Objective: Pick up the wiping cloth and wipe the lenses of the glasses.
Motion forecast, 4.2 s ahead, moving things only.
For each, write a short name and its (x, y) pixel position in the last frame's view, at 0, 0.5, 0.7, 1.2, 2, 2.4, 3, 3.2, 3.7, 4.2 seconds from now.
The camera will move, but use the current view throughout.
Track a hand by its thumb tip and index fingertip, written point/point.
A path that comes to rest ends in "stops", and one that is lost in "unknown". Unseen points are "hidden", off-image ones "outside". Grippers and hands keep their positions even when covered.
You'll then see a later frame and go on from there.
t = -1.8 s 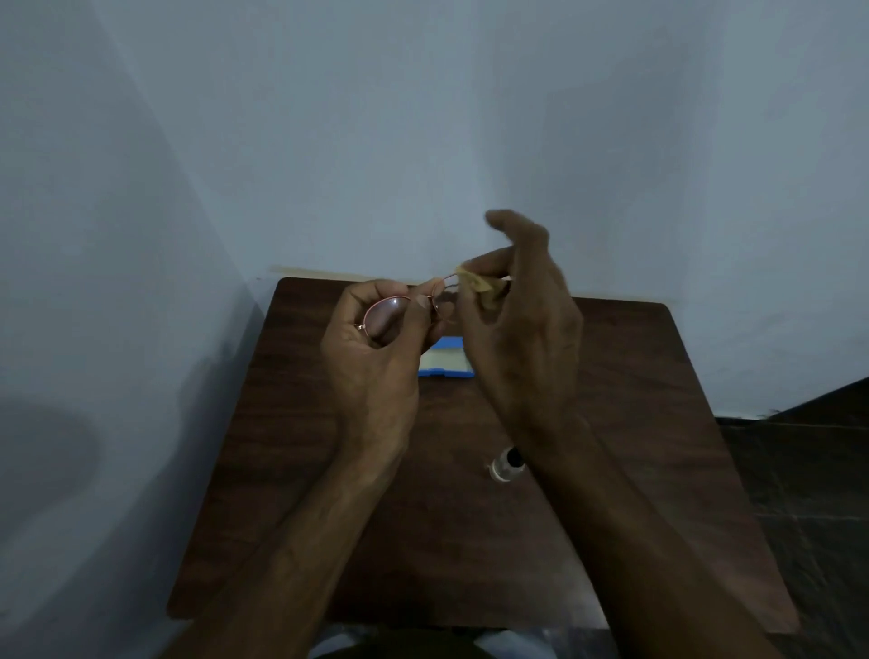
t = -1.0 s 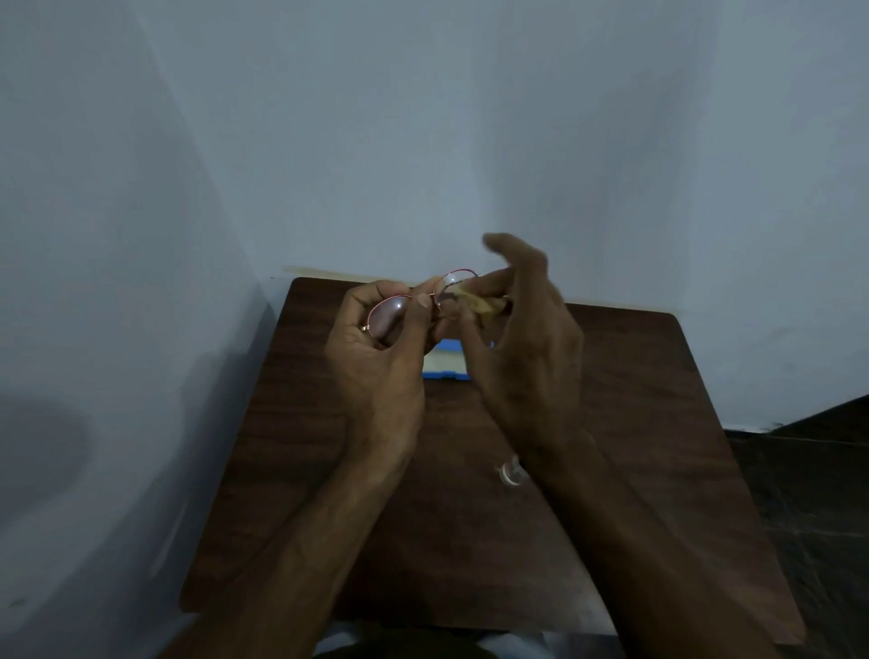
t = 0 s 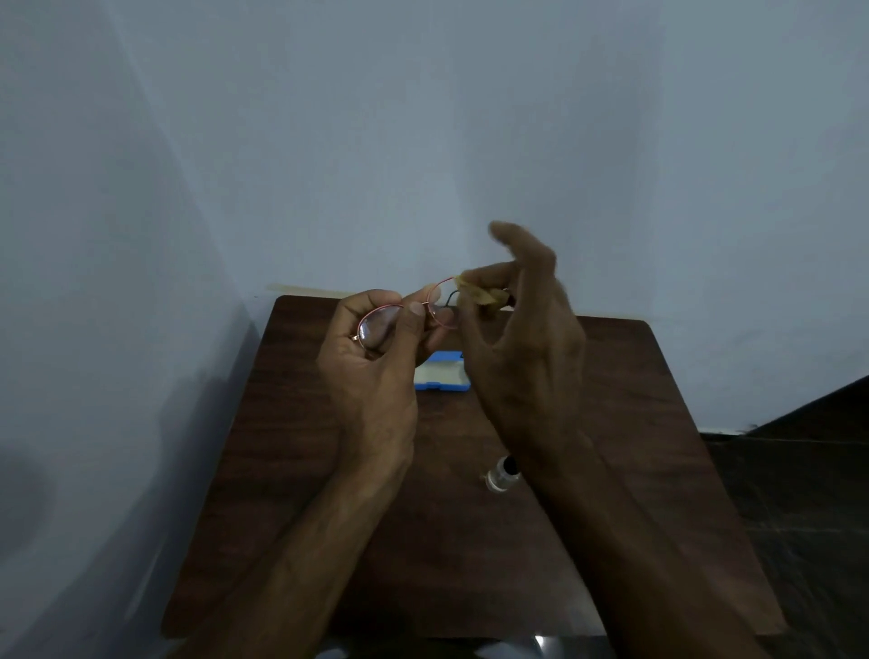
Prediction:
round metal-framed glasses: (422, 304) (440, 310) (440, 318) (469, 328) (490, 319) (493, 319) stops
small yellow wiping cloth: (481, 294) (485, 297) (501, 311) (501, 345) (516, 327) (492, 357) (551, 309) (568, 295) (525, 325) (548, 292)
left hand: (416, 306)/(403, 302) (432, 316)/(419, 313) (432, 322)/(421, 317) (429, 332)/(447, 330) (437, 336)/(485, 322) (428, 326)/(484, 309) (461, 340)/(487, 316) (455, 340)/(486, 315) (452, 336)/(484, 312) (445, 322)/(488, 309)
right hand: (468, 294)/(502, 230) (475, 300)/(511, 224) (489, 312)/(526, 241) (484, 337)/(513, 272) (495, 328)/(546, 260) (470, 356)/(506, 283) (529, 309)/(568, 244) (556, 296)/(594, 235) (512, 328)/(533, 264) (538, 296)/(571, 235)

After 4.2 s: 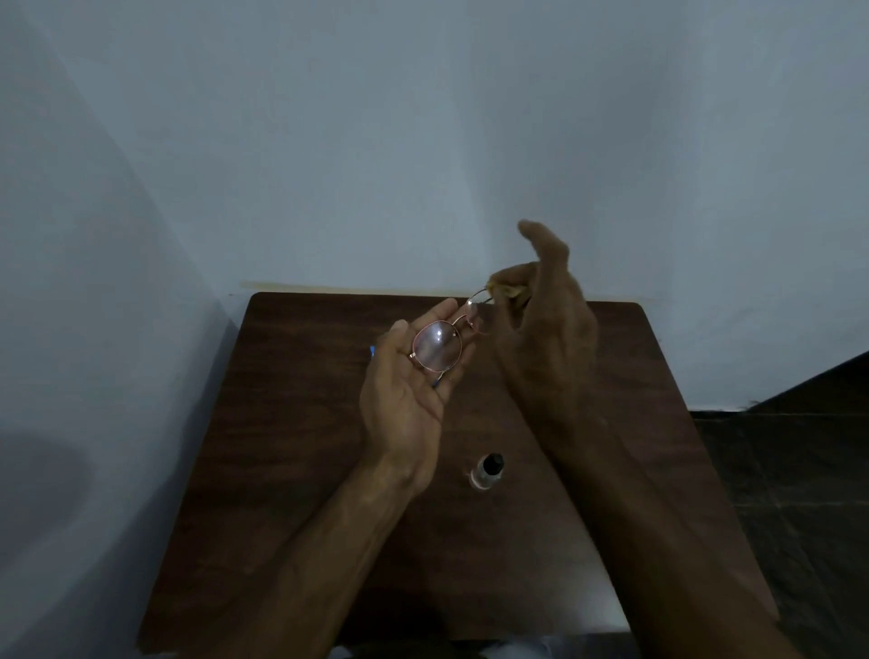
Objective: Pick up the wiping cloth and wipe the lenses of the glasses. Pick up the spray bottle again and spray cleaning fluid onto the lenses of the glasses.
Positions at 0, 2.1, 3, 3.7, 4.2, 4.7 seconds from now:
round metal-framed glasses: (458, 322) (432, 329) (458, 364) (439, 365) (443, 351) (447, 355)
small yellow wiping cloth: (506, 292) (487, 359) (544, 473) stops
left hand: (398, 328)/(448, 310) (366, 325)/(418, 322) (403, 360)/(447, 354) (396, 351)/(405, 310) (393, 352)/(391, 341) (400, 364)/(393, 350)
right hand: (500, 294)/(531, 227) (493, 355)/(509, 330) (552, 469)/(554, 468) (491, 345)/(487, 369) (496, 340)/(490, 332) (499, 352)/(497, 340)

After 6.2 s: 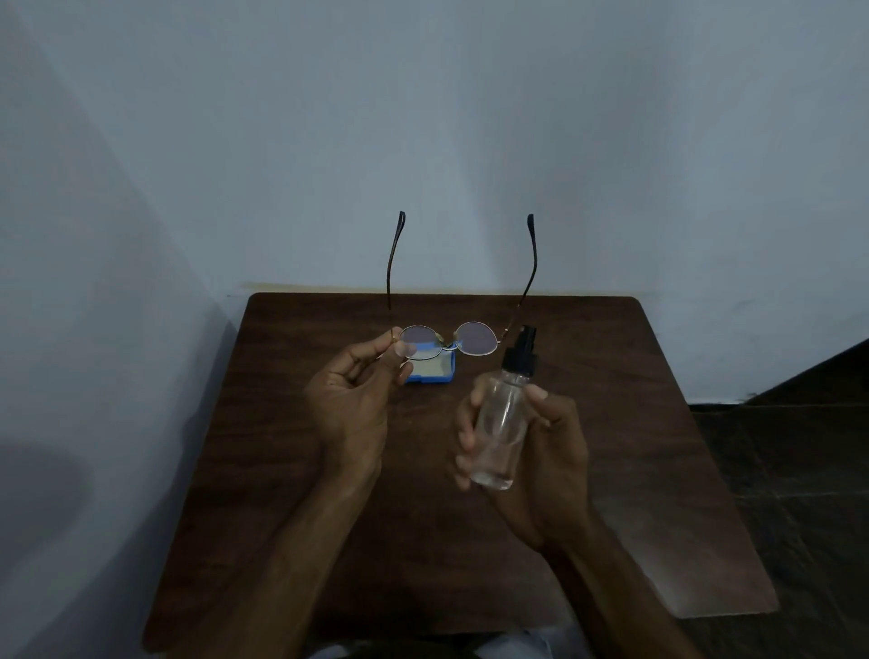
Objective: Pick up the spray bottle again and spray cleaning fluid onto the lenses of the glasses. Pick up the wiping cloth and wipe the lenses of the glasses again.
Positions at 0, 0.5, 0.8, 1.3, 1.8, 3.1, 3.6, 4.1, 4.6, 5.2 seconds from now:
round metal-framed glasses: (448, 341) (451, 344) (450, 344) (450, 342) (439, 338) (433, 339) (430, 345) (439, 343) (442, 351) (453, 356)
small yellow wiping cloth: (548, 465) (548, 465) (548, 465) (548, 465) (548, 465) (548, 465) (548, 465) (548, 465) (544, 462) (502, 380)
clear spray bottle with black nozzle: (504, 414) (468, 389) (460, 390) (463, 386) (505, 378) (512, 396) (501, 466) (499, 478) (489, 484) (489, 484)
left hand: (399, 350)/(394, 338) (402, 356)/(391, 339) (403, 357)/(391, 341) (403, 354)/(392, 338) (395, 351)/(382, 336) (388, 351)/(378, 336) (388, 359)/(379, 345) (398, 360)/(393, 347) (400, 367)/(396, 353) (409, 364)/(405, 352)
right hand: (521, 389)/(467, 403) (447, 392)/(452, 324) (440, 397)/(447, 333) (444, 394)/(454, 332) (485, 377)/(498, 321) (492, 387)/(525, 338) (474, 466)/(493, 443) (504, 497)/(501, 444) (543, 468)/(555, 462) (522, 385)/(514, 380)

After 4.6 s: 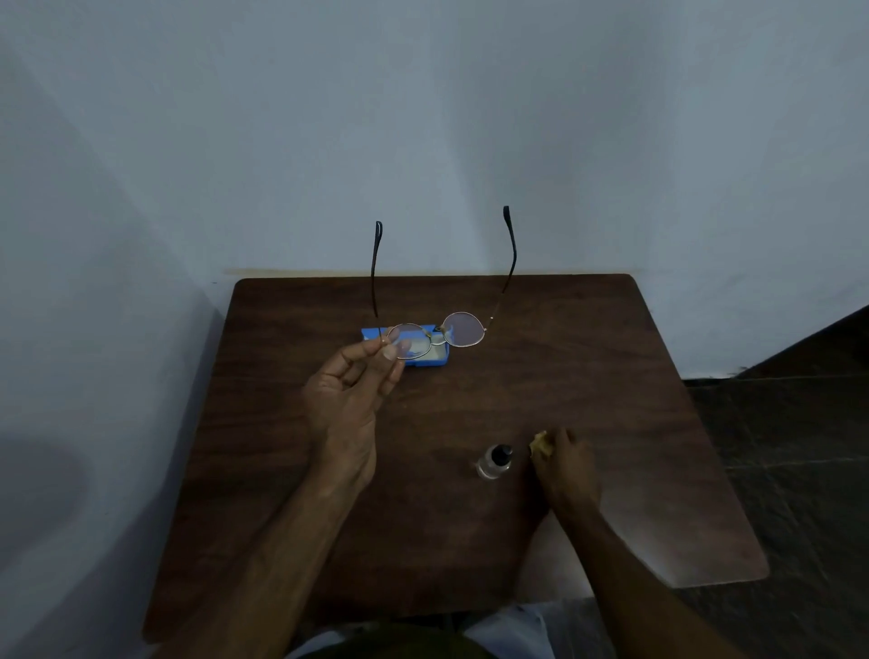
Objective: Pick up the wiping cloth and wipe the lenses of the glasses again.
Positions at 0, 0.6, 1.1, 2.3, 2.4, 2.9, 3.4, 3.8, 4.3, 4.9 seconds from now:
round metal-framed glasses: (436, 334) (447, 340) (442, 345) (433, 342) (433, 348) (423, 348) (424, 343) (439, 352) (433, 347) (424, 332)
small yellow wiping cloth: (542, 444) (504, 368) (392, 345) (387, 342) (369, 347) (359, 363) (383, 359) (377, 355) (399, 356) (404, 336)
left hand: (393, 353)/(388, 338) (402, 349)/(397, 337) (399, 355)/(398, 339) (385, 351)/(388, 336) (386, 350)/(390, 335) (375, 354)/(376, 339) (373, 355)/(376, 345) (391, 361)/(394, 350) (384, 354)/(386, 344) (370, 339)/(372, 328)
right hand: (539, 448)/(551, 442) (518, 367)/(510, 362) (416, 350)/(410, 337) (418, 348)/(420, 296) (402, 349)/(406, 290) (405, 367)/(404, 306) (425, 357)/(420, 321) (402, 350)/(399, 339) (427, 359)/(425, 347) (428, 367)/(429, 337)

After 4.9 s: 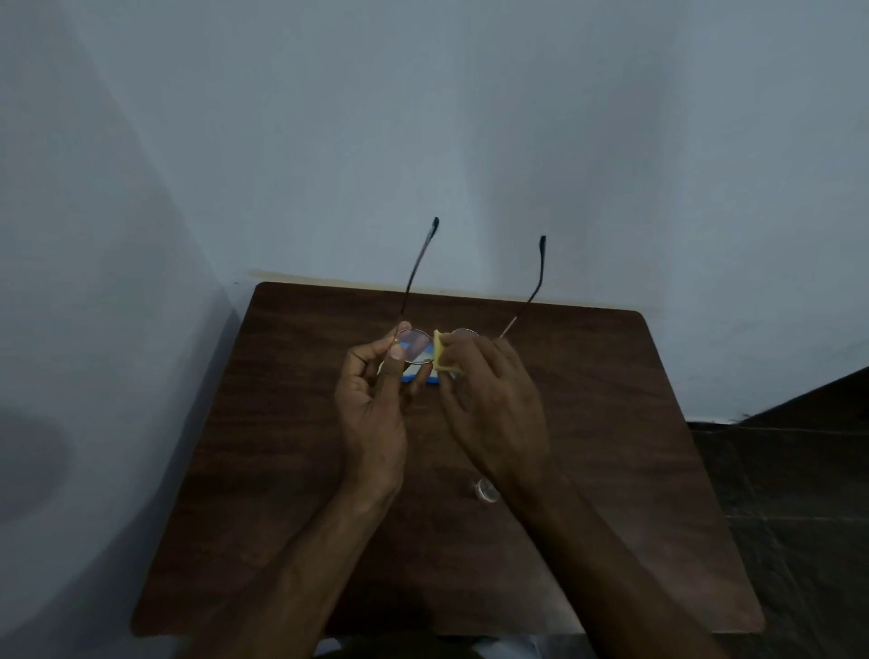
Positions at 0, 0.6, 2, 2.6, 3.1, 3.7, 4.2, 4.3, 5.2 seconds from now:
round metal-framed glasses: (444, 349) (456, 333) (434, 350) (445, 356) (442, 361) (441, 360) (439, 364) (441, 364) (435, 375)
small yellow wiping cloth: (440, 351) (453, 347) (458, 336) (465, 349) (453, 342) hidden hidden hidden (468, 368)
left hand: (392, 351)/(395, 341) (400, 325)/(392, 300) (379, 348)/(428, 338) (394, 357)/(437, 338) (393, 363)/(435, 343) (391, 364)/(429, 343) (389, 365)/(430, 346) (389, 369)/(430, 351) (380, 374)/(424, 361)
right hand: (444, 383)/(448, 354) (457, 337)/(459, 327) (461, 356)/(458, 341) (458, 369)/(466, 351) (462, 377)/(457, 348) (459, 376)/(452, 346) (480, 372)/(471, 346) (474, 362)/(465, 340) (472, 377)/(464, 353)

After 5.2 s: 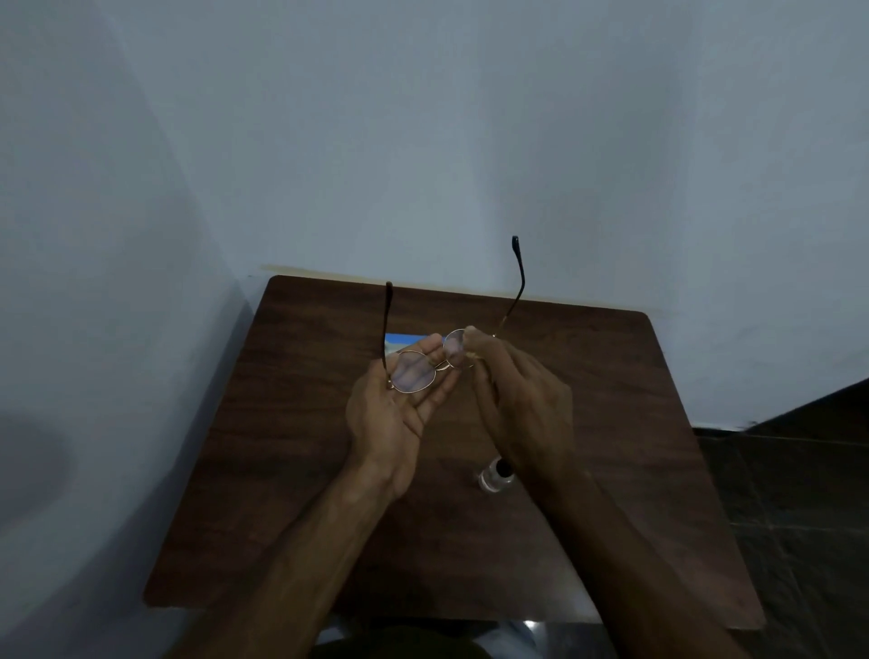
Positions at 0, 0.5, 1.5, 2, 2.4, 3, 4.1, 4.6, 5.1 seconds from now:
round metal-framed glasses: (441, 360) (448, 342) (465, 285) (454, 298) (459, 295) (460, 311) (481, 319) (497, 324) (477, 319)
small yellow wiping cloth: (472, 352) (472, 344) (514, 273) (482, 290) (443, 289) (420, 313) (471, 324) (497, 336) (519, 307)
left hand: (388, 358)/(430, 346) (397, 335)/(435, 332) (402, 308)/(403, 290) (393, 308)/(391, 290) (401, 313)/(398, 296) (402, 326)/(399, 306) (423, 328)/(421, 314) (434, 331)/(426, 317) (416, 325)/(412, 310)
right hand: (476, 361)/(469, 338) (490, 355)/(474, 332) (506, 307)/(497, 277) (489, 302)/(490, 290) (457, 298)/(459, 286) (439, 331)/(433, 310) (484, 345)/(489, 319) (504, 344)/(506, 315) (526, 323)/(531, 297)

